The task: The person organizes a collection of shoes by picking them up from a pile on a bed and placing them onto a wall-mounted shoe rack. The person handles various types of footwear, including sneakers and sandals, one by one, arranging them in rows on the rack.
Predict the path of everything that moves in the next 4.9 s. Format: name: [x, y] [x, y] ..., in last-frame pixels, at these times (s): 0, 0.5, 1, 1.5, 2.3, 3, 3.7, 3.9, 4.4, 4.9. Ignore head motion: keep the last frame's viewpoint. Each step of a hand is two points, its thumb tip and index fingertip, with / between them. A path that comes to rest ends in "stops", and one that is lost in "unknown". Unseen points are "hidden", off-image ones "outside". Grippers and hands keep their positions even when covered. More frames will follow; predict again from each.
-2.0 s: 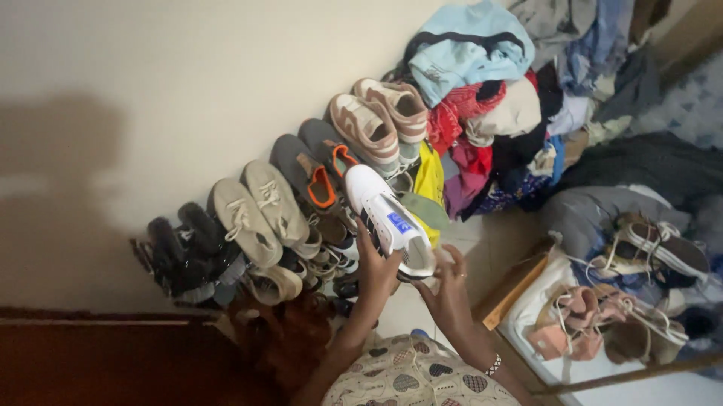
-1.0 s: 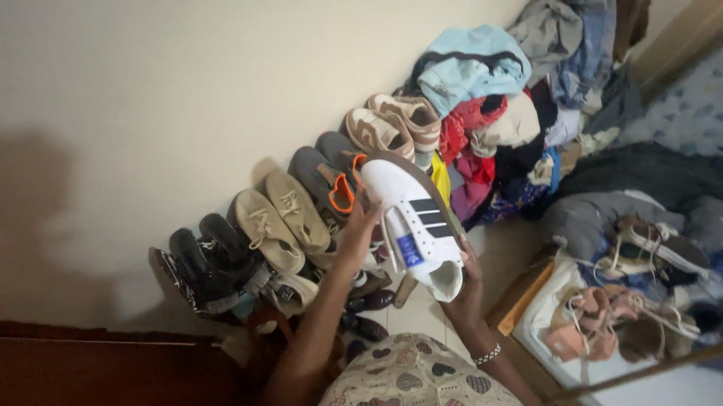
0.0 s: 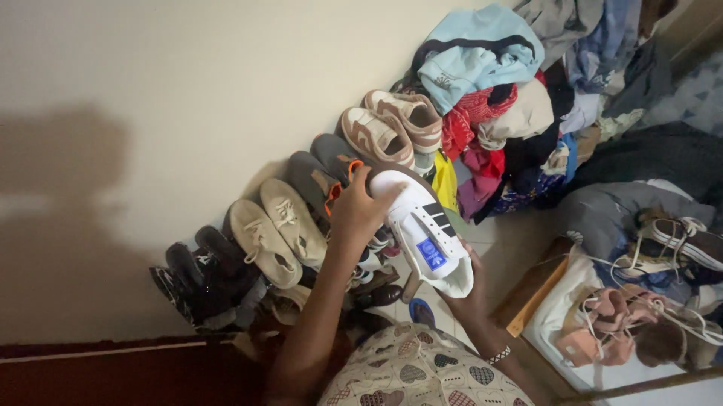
white sneaker with black stripes: [421, 230] [421, 228] [404, 224] [372, 205] [245, 230] [259, 235] [259, 239] [258, 236] [266, 235] [262, 252]
left hand: [401, 187]/[373, 174] [386, 177]/[368, 170] [360, 173]/[352, 165] [346, 187]/[305, 159] [282, 265]/[224, 250] [279, 265]/[241, 251] [297, 266]/[236, 258] [298, 265]/[238, 254] [298, 274]/[267, 251] [286, 292]/[281, 279]
right hand: [428, 283]/[465, 249] [428, 282]/[461, 241] [410, 277]/[446, 237] [379, 268]/[406, 229] [276, 286]/[291, 239] [282, 288]/[292, 247] [290, 284]/[288, 251] [292, 285]/[290, 251] [313, 277]/[304, 250] [328, 284]/[315, 260]

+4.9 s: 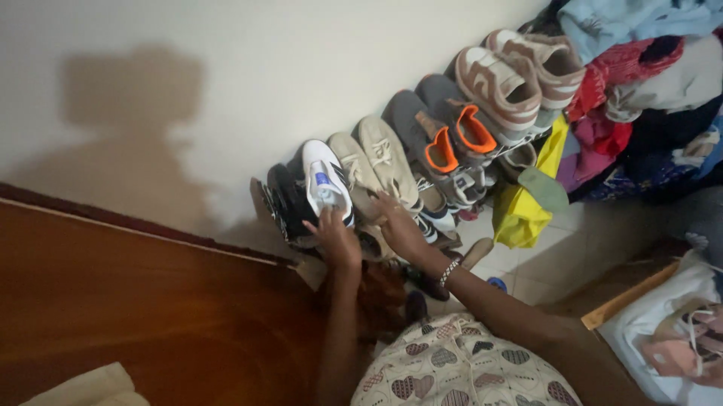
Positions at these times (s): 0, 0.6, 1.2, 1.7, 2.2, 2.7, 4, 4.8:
white sneaker with black stripes: [327, 184] [419, 158] [494, 175] [515, 161] [521, 188] [531, 202] [549, 205] [592, 163]
left hand: [346, 225]/[342, 212] [409, 238]/[407, 221] [442, 250]/[456, 248] [472, 242]/[482, 238] [509, 237]/[523, 147] [518, 207]/[541, 117] [552, 186]/[562, 107] [565, 268]/[527, 155]
right hand: [386, 224]/[375, 197] [427, 215]/[429, 171] [487, 205]/[565, 148] [506, 190]/[583, 142] [527, 218]/[568, 141] [553, 233]/[564, 152] [573, 239]/[587, 160] [586, 188]/[659, 148]

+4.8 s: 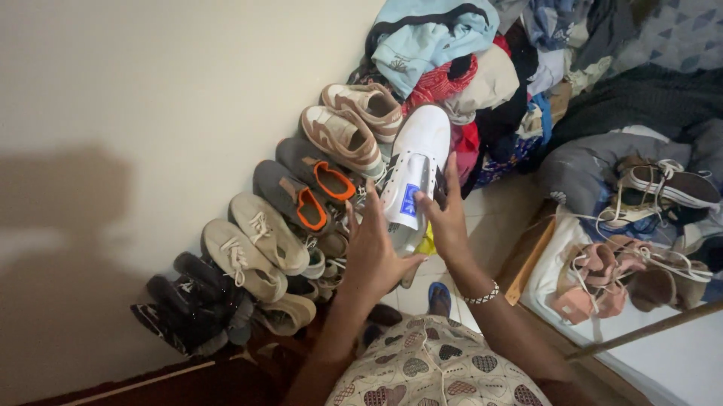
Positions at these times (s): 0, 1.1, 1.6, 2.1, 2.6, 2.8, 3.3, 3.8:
white sneaker with black stripes: [415, 178] [371, 183] [376, 179] [380, 185] [356, 189] [344, 198] [326, 207] [293, 208]
left hand: [428, 260]/[369, 185] [381, 235]/[305, 197] [394, 240]/[341, 196] [418, 276]/[378, 211] [387, 252]/[325, 201] [377, 246]/[313, 200] [301, 238]/[266, 207] [322, 264]/[255, 222]
right hand: [418, 196]/[451, 157] [394, 217]/[415, 170] [382, 229]/[405, 182] [422, 204]/[405, 190] [397, 186]/[377, 183] [378, 183]/[358, 189] [354, 188]/[338, 185] [319, 223]/[310, 189]

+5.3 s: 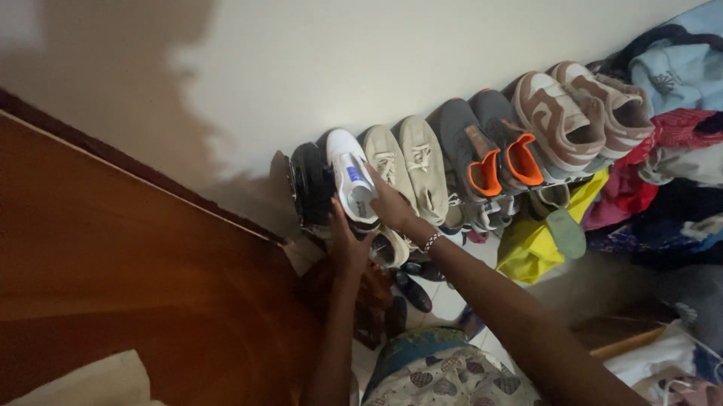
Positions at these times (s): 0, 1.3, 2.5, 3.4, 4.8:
white sneaker with black stripes: [352, 178] [383, 200] [421, 239] stops
left hand: [378, 229]/[331, 198] [393, 244]/[351, 220] [452, 307]/[453, 296] [499, 270]/[502, 254] [500, 253]/[502, 234]
right hand: [374, 202]/[367, 163] [388, 248]/[390, 213] [463, 302]/[456, 297] [465, 252]/[458, 243] [518, 275]/[521, 264]

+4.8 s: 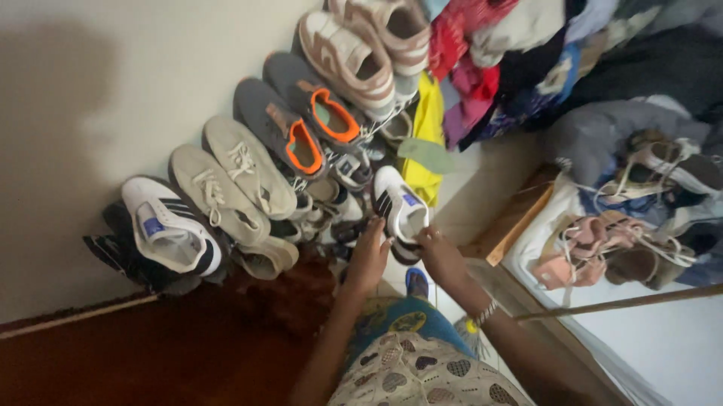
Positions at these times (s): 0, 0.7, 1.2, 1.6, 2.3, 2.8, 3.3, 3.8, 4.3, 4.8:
white sneaker with black stripes: [400, 211] [400, 230] [408, 239] [420, 236] [403, 240] [412, 260] [416, 248] [421, 247] [423, 256] [434, 260]
left hand: [390, 240]/[381, 219] [350, 211]/[326, 167] [372, 254]/[333, 168] [399, 227]/[357, 182] [382, 202]/[383, 179] [402, 291]/[374, 176] [390, 276]/[418, 234] [444, 314]/[426, 242] [394, 293]/[387, 214] [395, 306]/[388, 263]
right hand: [417, 253]/[414, 239] [453, 301]/[446, 290] [478, 287]/[464, 282] [481, 283]/[476, 274] [387, 278]/[425, 187] [407, 292]/[419, 191] [415, 278]/[433, 200] [415, 273]/[431, 205] [416, 282]/[420, 214] [424, 292]/[411, 231]

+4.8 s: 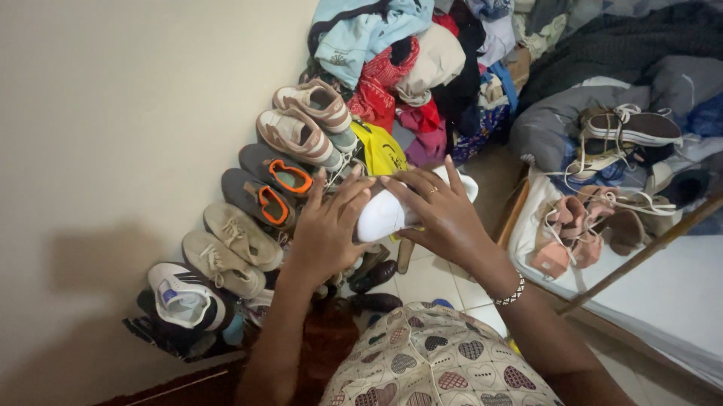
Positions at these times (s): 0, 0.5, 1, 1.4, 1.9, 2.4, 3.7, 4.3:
white sneaker with black stripes: [403, 204] [398, 195] [401, 194] [394, 195] [385, 189] [368, 183] [324, 179] [352, 194]
left hand: [376, 241]/[367, 196] [364, 239]/[364, 195] [364, 240]/[367, 198] [367, 241]/[363, 196] [376, 225]/[341, 176] [368, 219]/[322, 176] [313, 211]/[257, 182] [357, 236]/[305, 177]
right hand: [399, 236]/[386, 180] [401, 219]/[406, 176] [414, 206]/[404, 181] [419, 196]/[413, 164] [393, 235]/[391, 193] [377, 245]/[376, 201] [392, 212]/[408, 169] [383, 185]/[378, 144]

